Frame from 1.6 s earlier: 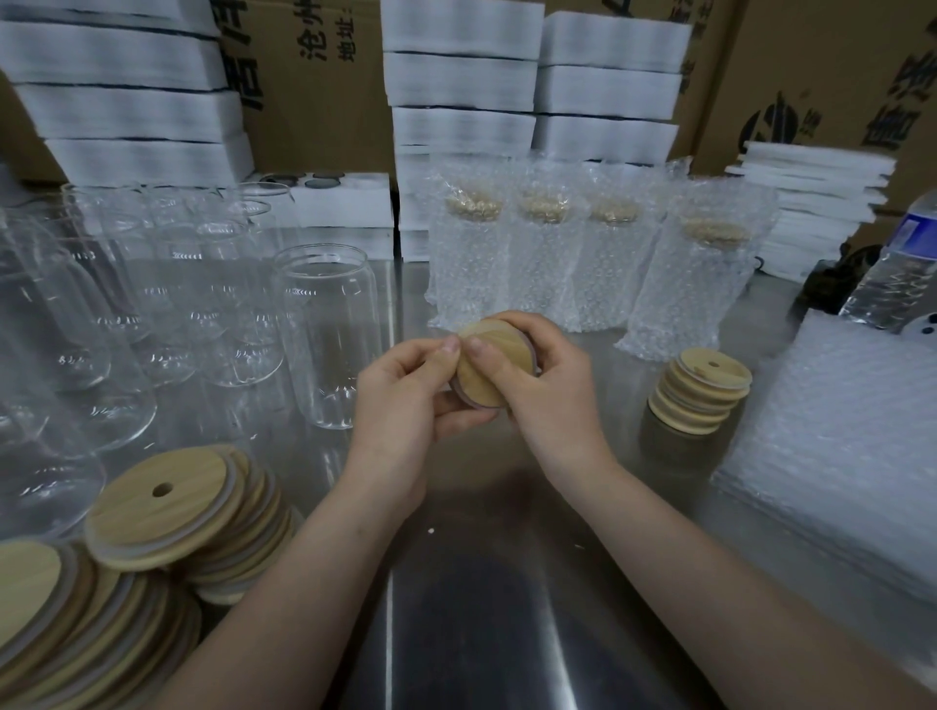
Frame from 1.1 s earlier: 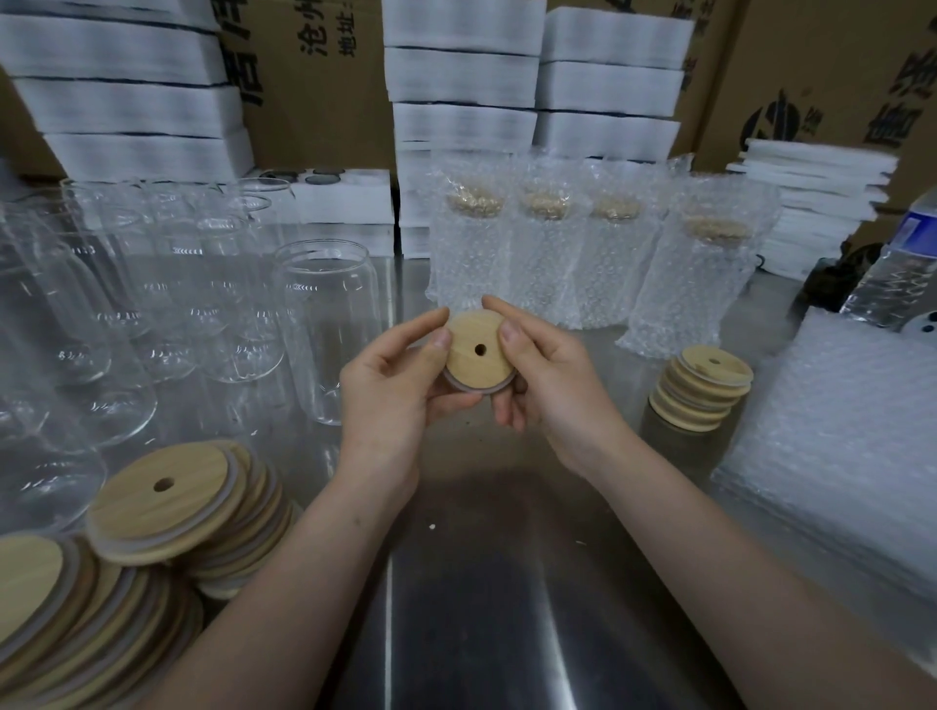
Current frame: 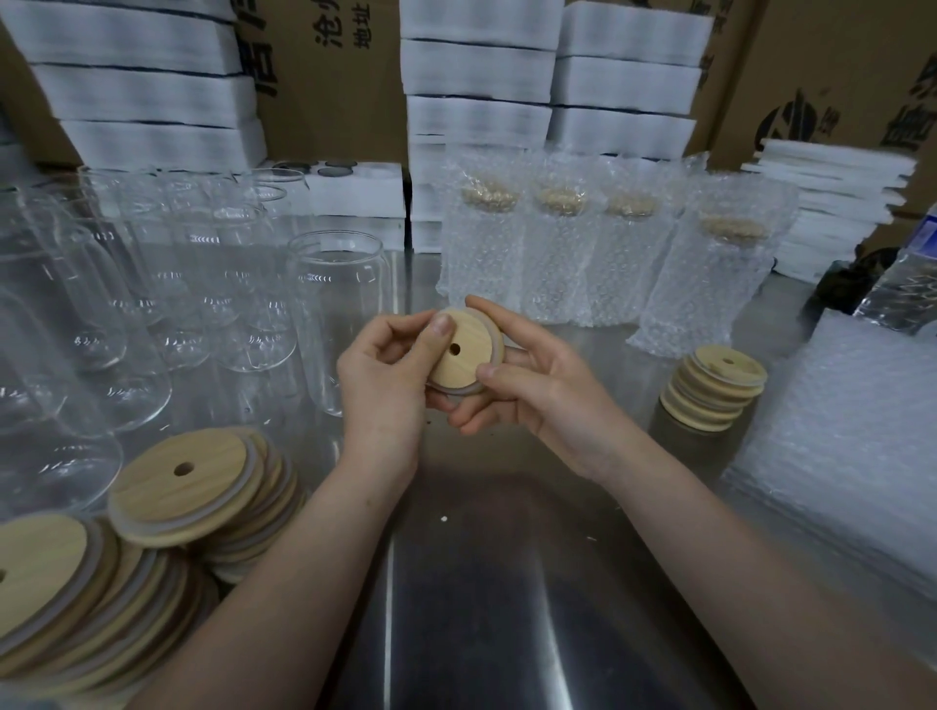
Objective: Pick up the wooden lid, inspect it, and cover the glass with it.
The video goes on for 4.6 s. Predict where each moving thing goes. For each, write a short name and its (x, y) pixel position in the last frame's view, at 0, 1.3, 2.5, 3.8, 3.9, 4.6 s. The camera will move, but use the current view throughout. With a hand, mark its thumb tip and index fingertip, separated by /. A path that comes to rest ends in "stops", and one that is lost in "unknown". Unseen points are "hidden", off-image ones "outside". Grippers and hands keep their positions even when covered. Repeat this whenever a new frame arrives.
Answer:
round wooden lid: (460, 350) (536, 330) (527, 306) (516, 310) (515, 310) (406, 235)
clear drinking glass: (344, 322) (346, 320) (446, 331) (436, 332) (436, 331) (391, 316)
left hand: (440, 322)/(440, 326) (402, 336)/(302, 294) (438, 385)/(432, 276) (425, 382)/(431, 279) (425, 383)/(431, 279) (439, 340)/(334, 272)
right hand: (472, 373)/(461, 305) (568, 305)/(502, 314) (520, 311)/(532, 257) (514, 319)/(515, 265) (513, 319)/(514, 263) (746, 285)/(736, 238)

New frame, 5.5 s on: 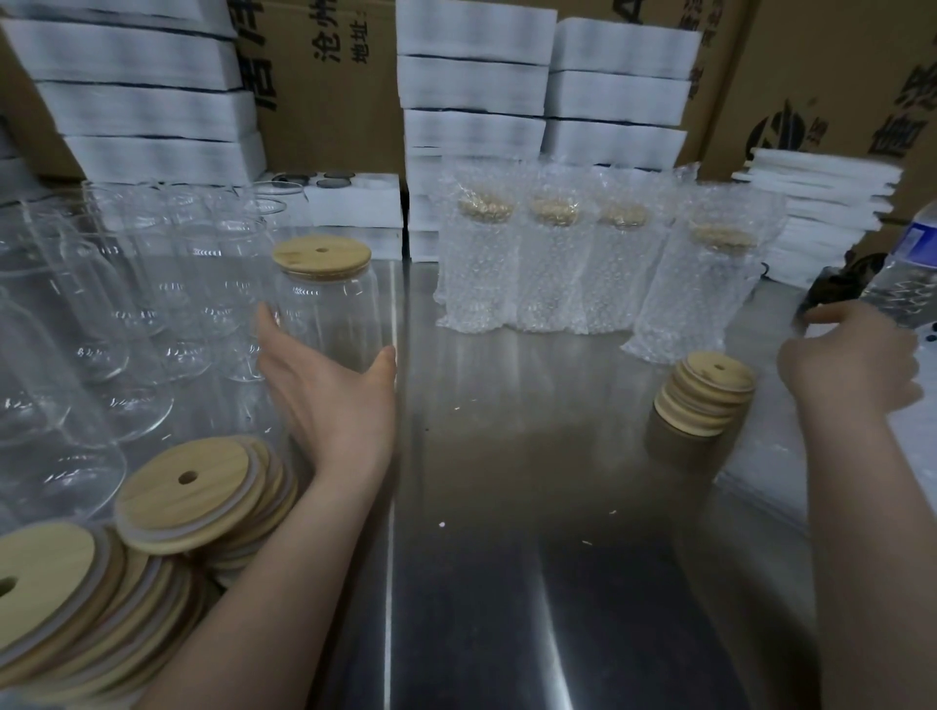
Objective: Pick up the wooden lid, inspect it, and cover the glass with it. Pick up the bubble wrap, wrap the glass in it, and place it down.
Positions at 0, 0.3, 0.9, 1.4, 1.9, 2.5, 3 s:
bubble wrap pouch: (896, 425) (900, 410) (675, 291) (556, 358) (540, 364) (499, 402) (511, 382)
left hand: (389, 343)/(259, 299) (405, 345)/(289, 271) (557, 398)/(522, 321) (520, 411)/(538, 398) (489, 377)/(497, 389) (501, 392)/(477, 387) (470, 411)/(477, 380)
right hand: (801, 350)/(810, 315) (833, 310)/(837, 271) (693, 273)/(682, 234) (585, 297)/(581, 259) (479, 384)/(480, 311) (521, 380)/(486, 355) (560, 334)/(534, 311)

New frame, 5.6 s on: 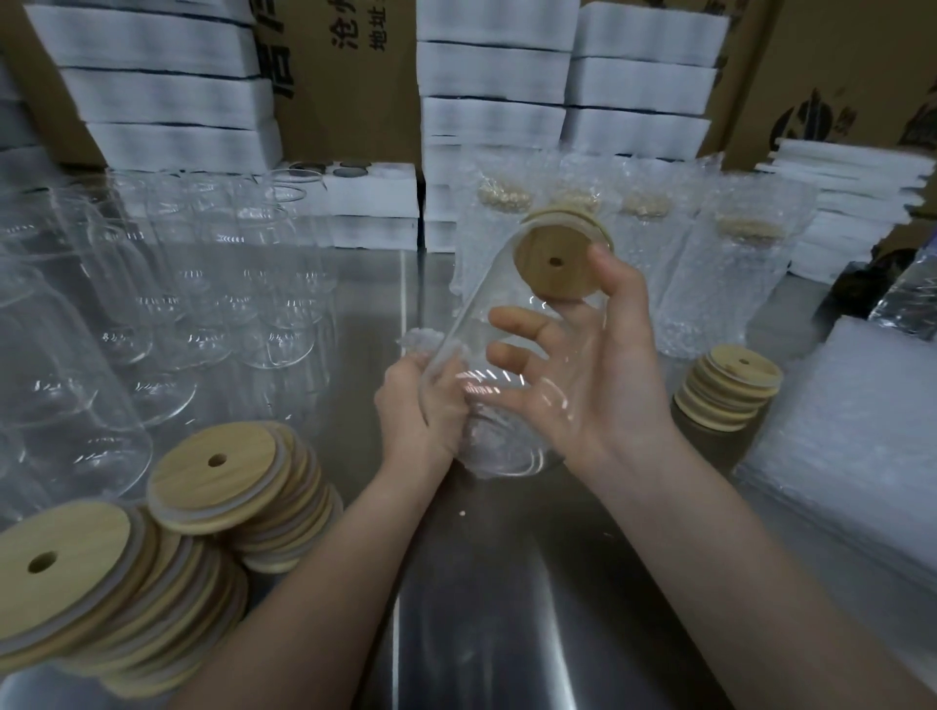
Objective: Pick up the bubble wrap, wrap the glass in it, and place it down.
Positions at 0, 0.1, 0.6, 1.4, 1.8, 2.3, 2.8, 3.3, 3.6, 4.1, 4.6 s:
round wooden lid: (562, 255) (555, 254) (598, 242) (658, 226) (660, 235) (597, 231) (679, 247) (669, 248) (632, 239) (604, 236) (614, 230)
clear drinking glass: (512, 351) (503, 357) (529, 332) (564, 297) (567, 302) (544, 318) (578, 306) (569, 303) (555, 304) (546, 312) (544, 309)
bubble wrap pouch: hidden hidden hidden (520, 391) (524, 388) (508, 389) (520, 354) (522, 360) (515, 356) (514, 349) (504, 338)

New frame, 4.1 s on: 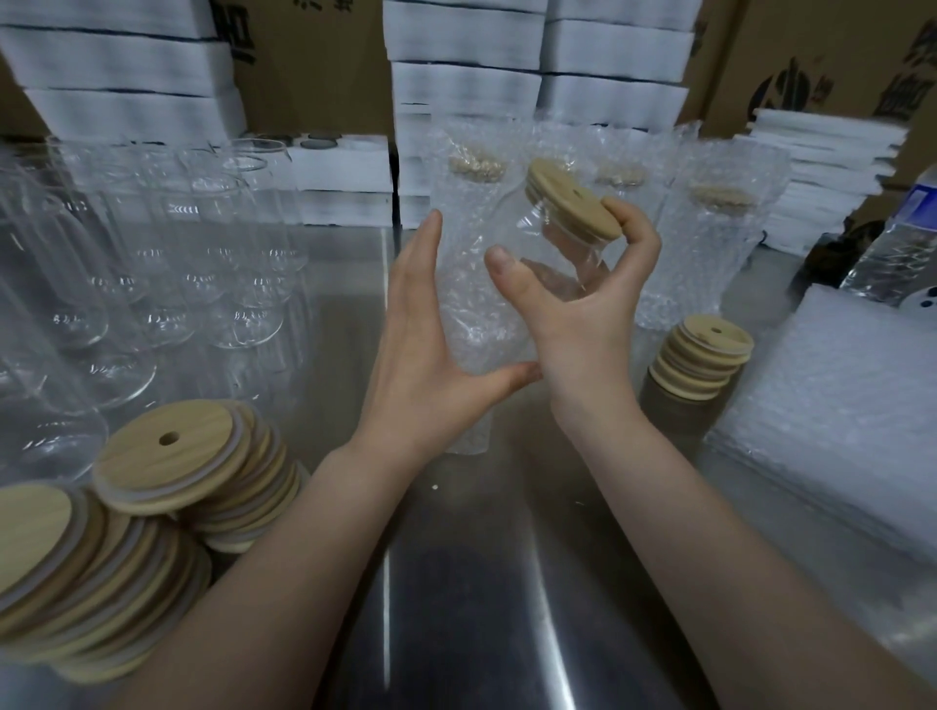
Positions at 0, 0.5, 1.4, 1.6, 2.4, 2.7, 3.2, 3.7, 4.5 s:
round wooden lid: (574, 201) (584, 195) (505, 229) (494, 235) (473, 227) (477, 231) (483, 232) (460, 219) (485, 226)
clear drinking glass: (517, 281) (514, 278) (485, 301) (478, 302) (465, 306) (464, 304) (463, 304) (459, 310) (475, 320)
bubble wrap pouch: (483, 319) (477, 311) (462, 319) (458, 318) (460, 316) (457, 311) (456, 301) (455, 299) (472, 311)
left hand: (549, 360)/(439, 213) (521, 360)/(452, 263) (519, 346)/(465, 266) (517, 341)/(473, 260) (512, 371)/(430, 252) (519, 337)/(440, 226) (503, 348)/(422, 241) (492, 357)/(438, 288) (433, 406)/(437, 362)
right hand: (495, 255)/(596, 203) (495, 259)/(604, 205) (443, 301)/(539, 225) (445, 302)/(524, 227) (511, 317)/(510, 205) (455, 338)/(502, 202) (434, 307)/(490, 263) (569, 225)/(578, 190) (533, 276)/(509, 234)

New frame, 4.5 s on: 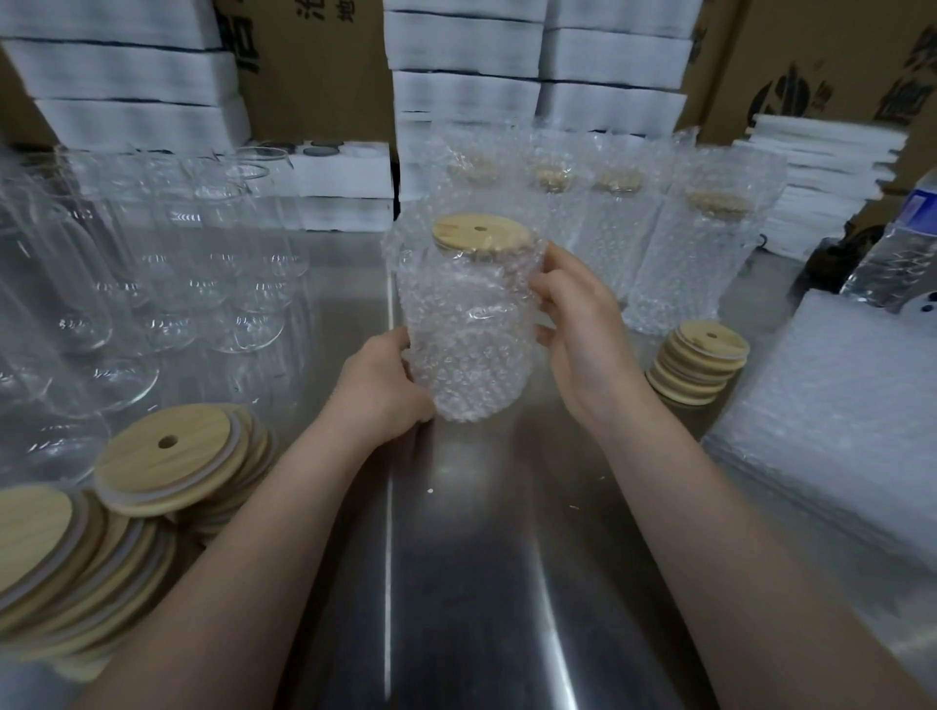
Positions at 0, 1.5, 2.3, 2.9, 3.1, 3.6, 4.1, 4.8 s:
round wooden lid: (480, 233) (470, 252) (483, 253) (482, 249) (480, 244) (477, 240) (489, 242) (585, 220)
clear drinking glass: (471, 325) (467, 345) (477, 350) (477, 348) (476, 346) (472, 340) (479, 342) (541, 307)
bubble wrap pouch: (468, 316) (467, 330) (477, 335) (477, 339) (476, 336) (472, 334) (479, 339) (535, 309)
left hand: (430, 410)/(434, 367) (411, 229)/(416, 214) (406, 247)/(405, 209) (404, 279)/(408, 268) (410, 285)/(413, 268) (416, 267)/(418, 277) (474, 288)/(476, 274) (448, 331)/(448, 285)
right hand: (528, 282)/(504, 241) (543, 241)/(569, 241) (543, 247)/(550, 229) (542, 270)/(546, 250) (540, 274)/(538, 254) (536, 266)/(519, 245) (432, 290)/(496, 239) (527, 234)/(596, 225)

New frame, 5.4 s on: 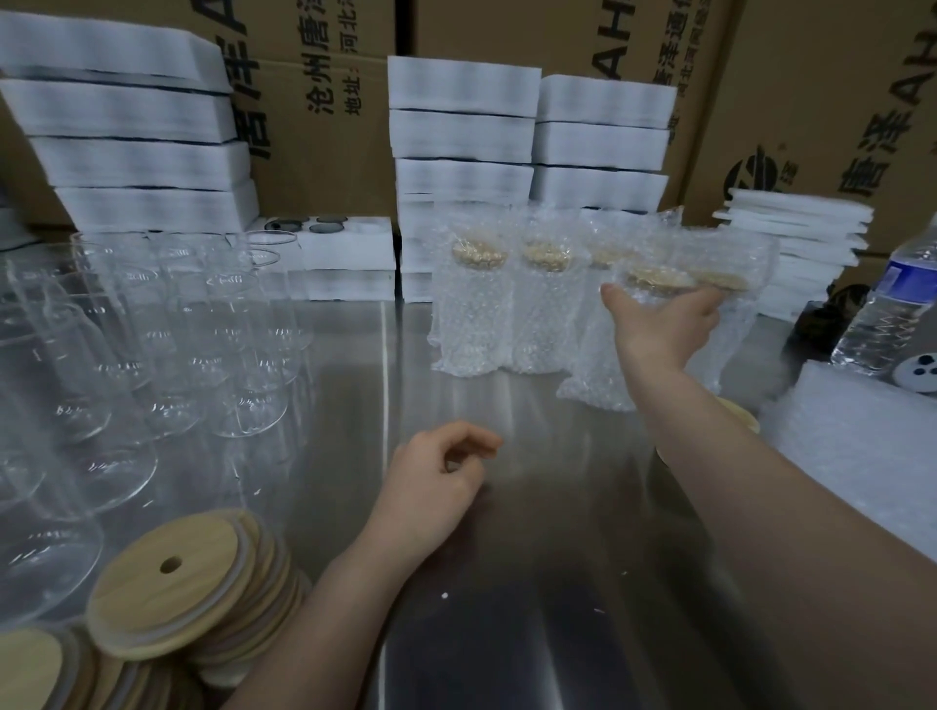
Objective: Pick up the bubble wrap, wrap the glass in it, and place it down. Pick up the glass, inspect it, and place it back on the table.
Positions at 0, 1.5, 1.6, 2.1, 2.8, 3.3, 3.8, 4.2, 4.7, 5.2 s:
clear drinking glass: (236, 347) (236, 347) (227, 351) (241, 357) (493, 374) (504, 429) (491, 436) (491, 431) (492, 427) (506, 430)
right hand: (608, 278)/(700, 286) (176, 404)/(201, 332) (185, 386)/(202, 294) (214, 356)/(264, 300) (549, 292)/(535, 283) (515, 355)/(533, 328) (541, 358)/(502, 330) (545, 354)/(488, 333) (542, 349)/(526, 335) (552, 349)/(501, 356)

